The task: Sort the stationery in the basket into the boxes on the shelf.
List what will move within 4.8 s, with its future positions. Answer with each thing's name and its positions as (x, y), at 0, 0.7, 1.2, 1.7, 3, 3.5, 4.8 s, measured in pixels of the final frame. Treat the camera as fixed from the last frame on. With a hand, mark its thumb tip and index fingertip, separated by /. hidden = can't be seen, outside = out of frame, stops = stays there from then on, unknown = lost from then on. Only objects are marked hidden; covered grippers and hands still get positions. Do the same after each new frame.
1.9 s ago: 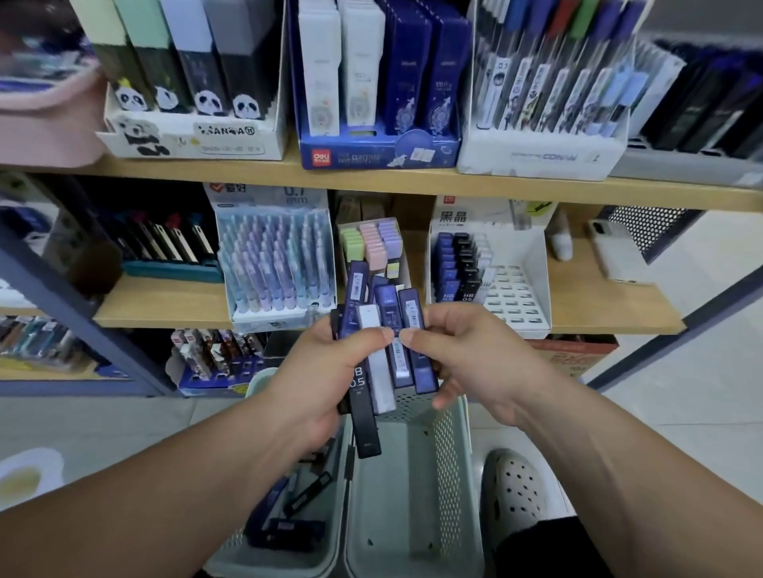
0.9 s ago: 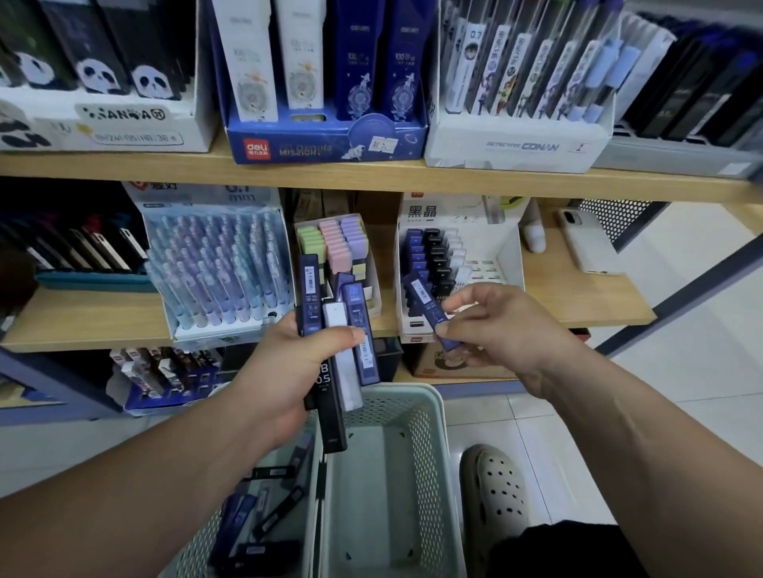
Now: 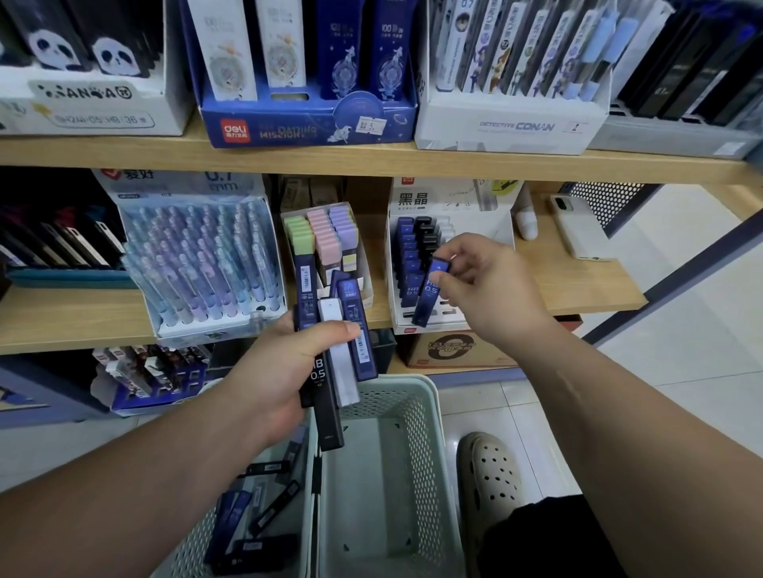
blue pencil lead case: (429, 292) (406, 297) (408, 276) stops
blue pencil lead case: (356, 328) (354, 328) (358, 330) (384, 329) (470, 295) (474, 254) (454, 237)
blue pencil lead case: (306, 293) (302, 291) (306, 291) (338, 288) (362, 284) (373, 275) (367, 274)
blue pencil lead case: (339, 284) (336, 282) (341, 282) (371, 281) (396, 289) (406, 278) (399, 276)
white pencil lead case: (340, 352) (337, 352) (339, 353) (368, 352) (392, 347) (402, 336) (394, 334)
black pencil lead case: (324, 396) (320, 398) (323, 398) (350, 392) (373, 387) (384, 374) (376, 372)
white slotted display box: (453, 254) (453, 254) (452, 261) (442, 264) stops
left hand: (359, 329)/(356, 314) (357, 329)/(353, 309) (361, 333)/(360, 312) (385, 332)/(382, 308) (412, 327)/(401, 316) (421, 314)/(412, 304) (415, 312)/(407, 303)
right hand: (435, 273)/(434, 262) (421, 282)/(412, 268) (481, 255)/(501, 246) (483, 261)/(493, 265) (487, 264)/(487, 266) (490, 251)/(497, 232) (476, 227)/(461, 216)

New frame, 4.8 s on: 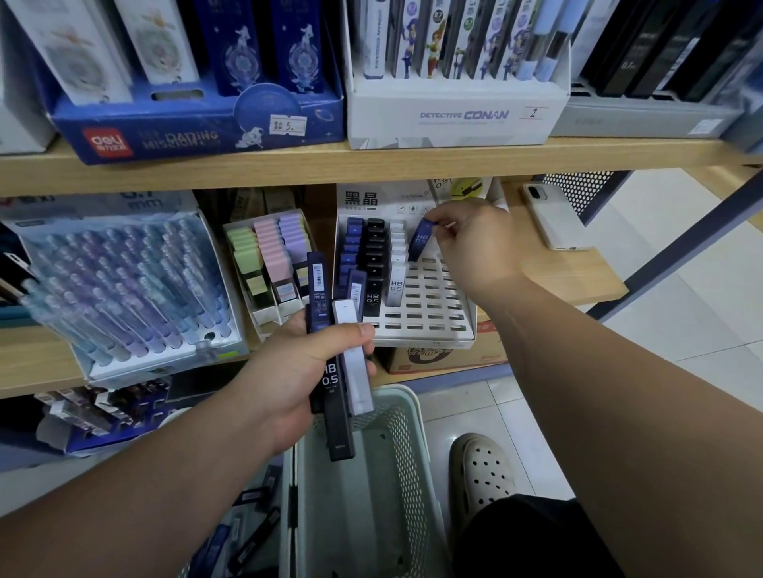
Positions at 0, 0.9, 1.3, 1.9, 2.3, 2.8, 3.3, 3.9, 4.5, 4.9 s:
blue pencil lead case: (318, 292) (340, 295) (369, 269) (448, 255) (432, 257) (440, 241) (423, 244) (418, 252) (417, 245) (416, 240)
blue pencil lead case: (355, 292) (379, 303) (398, 322) (370, 308) (368, 306) (365, 305) (361, 304) (361, 305) (372, 309) (379, 294)
white pencil lead case: (354, 358) (367, 370) (377, 391) (362, 368) (360, 367) (358, 366) (355, 366) (354, 367) (362, 370) (355, 357)
black pencil lead case: (335, 404) (342, 415) (346, 439) (341, 413) (340, 413) (338, 411) (335, 411) (333, 413) (339, 418) (342, 406)
left hand: (375, 332)/(368, 321) (395, 349)/(385, 327) (408, 373)/(401, 343) (386, 343)/(378, 332) (385, 343)/(377, 332) (383, 340)/(375, 333) (379, 339)/(371, 331) (378, 344)/(371, 335) (386, 346)/(380, 331) (378, 329)/(374, 329)
right hand: (442, 227)/(426, 215) (366, 236)/(370, 254) (376, 240)/(378, 243) (455, 246)/(442, 259) (446, 257)/(441, 246) (456, 236)/(441, 224) (438, 234)/(430, 221) (436, 242)/(419, 227) (354, 288)/(373, 300) (374, 267)/(379, 281)

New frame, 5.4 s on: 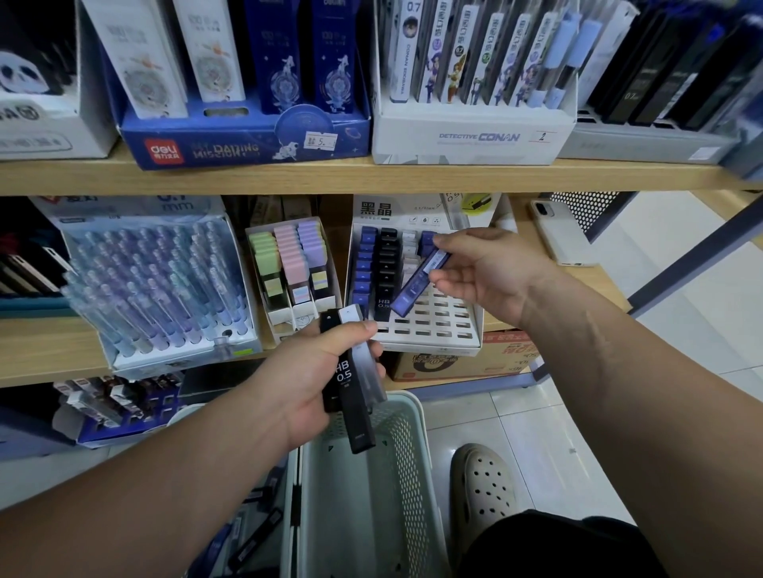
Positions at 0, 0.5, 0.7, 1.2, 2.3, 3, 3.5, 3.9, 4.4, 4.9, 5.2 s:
blue pencil lead case: (418, 284) (389, 317) (396, 315) (433, 284) (434, 265) (429, 269) hidden hidden hidden hidden hidden
white pencil lead case: (362, 356) (351, 343) (348, 345) (351, 347) (350, 353) (351, 353) (364, 367) (374, 338) (422, 291) (407, 306) hidden
black pencil lead case: (352, 397) (350, 380) (348, 384) (346, 387) (342, 394) (343, 394) (345, 407) (341, 406) (340, 391) (341, 388) (339, 376)
left hand: (381, 327)/(376, 326) (363, 315)/(359, 312) (364, 318)/(362, 319) (365, 315)/(364, 315) (367, 323)/(366, 324) (366, 323)/(365, 324) (387, 333)/(381, 330) (387, 325)/(380, 326) (366, 315)/(362, 326) (357, 308)/(356, 321) (344, 297)/(345, 307)
right hand: (430, 243)/(432, 246) (409, 307)/(406, 295) (396, 329)/(395, 308) (430, 290)/(425, 254) (443, 260)/(438, 244) (442, 260)/(437, 245) (349, 312)/(375, 315) (384, 296)/(379, 287) (435, 270)/(430, 263) (413, 293)/(403, 286) (348, 303)/(373, 290)

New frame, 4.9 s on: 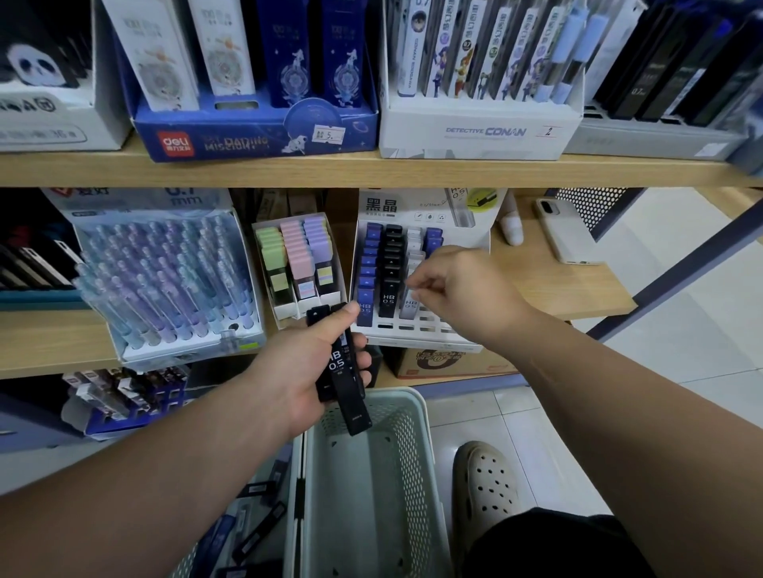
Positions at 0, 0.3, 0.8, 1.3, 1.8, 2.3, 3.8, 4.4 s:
black pencil lead case: (346, 381) (343, 370) (356, 353) (384, 328) (394, 298) (387, 308) hidden (390, 309)
black pencil lead case: hidden hidden hidden (338, 350) (330, 353) (331, 352) (415, 367) (484, 253)
left hand: (363, 303)/(361, 316) (349, 292)/(350, 302) (344, 283)/(358, 298) (354, 324)/(363, 314) (347, 327)/(355, 321) (353, 321)/(358, 316) (379, 312)/(375, 303) (366, 317)/(389, 322)
right hand: (417, 289)/(408, 282) (354, 297)/(379, 284) (344, 362)/(331, 292) (381, 301)/(379, 281) (403, 279)/(395, 264) (391, 295)/(380, 281) (409, 366)/(371, 322) (492, 236)/(497, 220)

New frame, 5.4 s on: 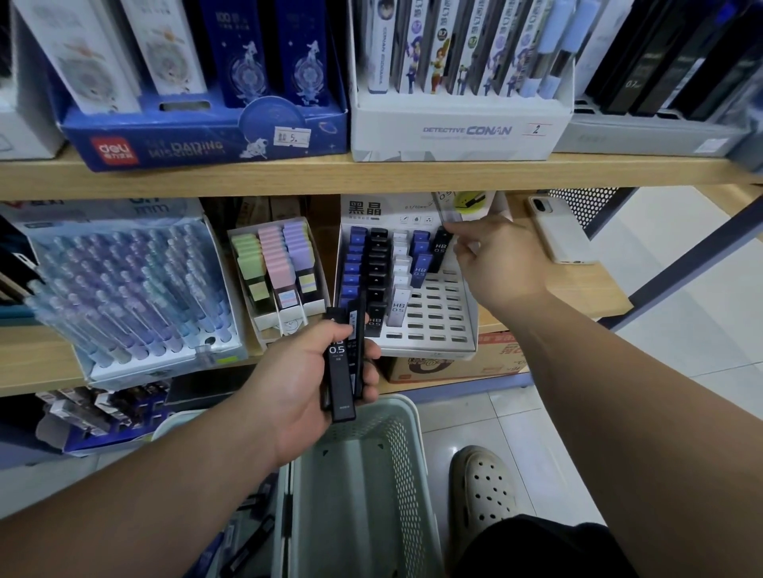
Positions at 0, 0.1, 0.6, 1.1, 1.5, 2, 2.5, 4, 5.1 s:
black pencil lead case: (359, 343) (359, 344) (367, 344) (385, 317) (378, 343) (362, 370) (371, 317) (437, 261) (439, 252)
black pencil lead case: (340, 366) (340, 367) (344, 368) (332, 364) (329, 359) (324, 367) (333, 386) (344, 366) (450, 264)
black pencil lead case: hidden hidden hidden (319, 387) (310, 350) (312, 349) (327, 343) (324, 355) (339, 352)
left hand: (352, 327)/(374, 325) (353, 326)/(373, 326) (368, 326)/(380, 319) (348, 324)/(358, 323) (342, 321)/(344, 307) (355, 318)/(353, 317) (363, 319)/(371, 317) (351, 325)/(359, 329) (340, 319)/(381, 334)
right hand: (461, 239)/(447, 220) (462, 240)/(444, 222) (391, 258)/(409, 278) (410, 297)/(416, 286) (379, 319)/(374, 323) (363, 345)/(354, 321) (389, 290)/(380, 269) (462, 249)/(448, 234) (471, 238)/(472, 233)

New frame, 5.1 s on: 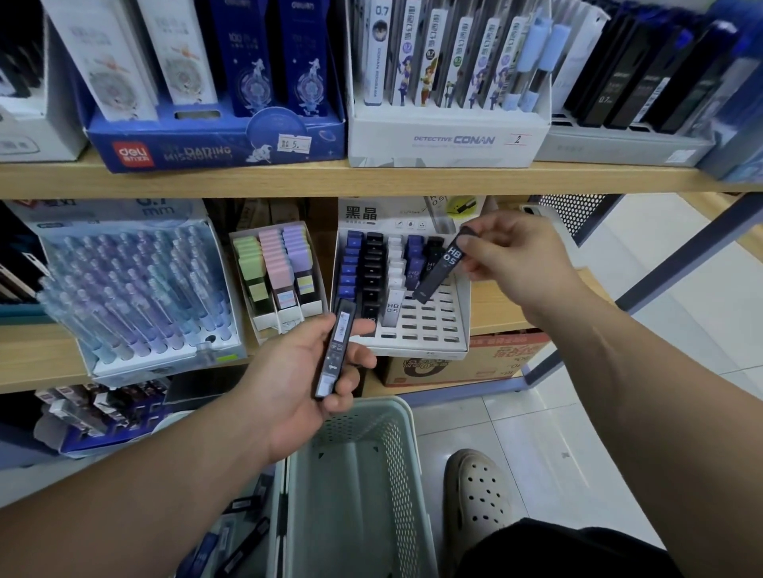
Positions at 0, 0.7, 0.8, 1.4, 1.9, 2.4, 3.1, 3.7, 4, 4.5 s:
black pencil lead case: (335, 349) (325, 344) (326, 342) (329, 344) (365, 314) (378, 296) (441, 282) (435, 281) (432, 281) (426, 299)
left hand: (337, 318)/(376, 332) (326, 319)/(366, 323) (325, 319)/(366, 323) (331, 323)/(368, 325) (363, 325)/(378, 306) (377, 314)/(375, 303) (338, 293)/(339, 259) (355, 345)/(349, 273) (347, 345)/(349, 275) (180, 432)/(183, 421)
right hand: (462, 242)/(463, 237) (453, 249)/(441, 240) (455, 248)/(442, 238) (452, 254)/(440, 240) (390, 251)/(394, 266) (414, 287)/(423, 271) (448, 256)/(442, 248) (446, 267)/(438, 253) (436, 269)/(430, 251) (351, 365)/(357, 360)

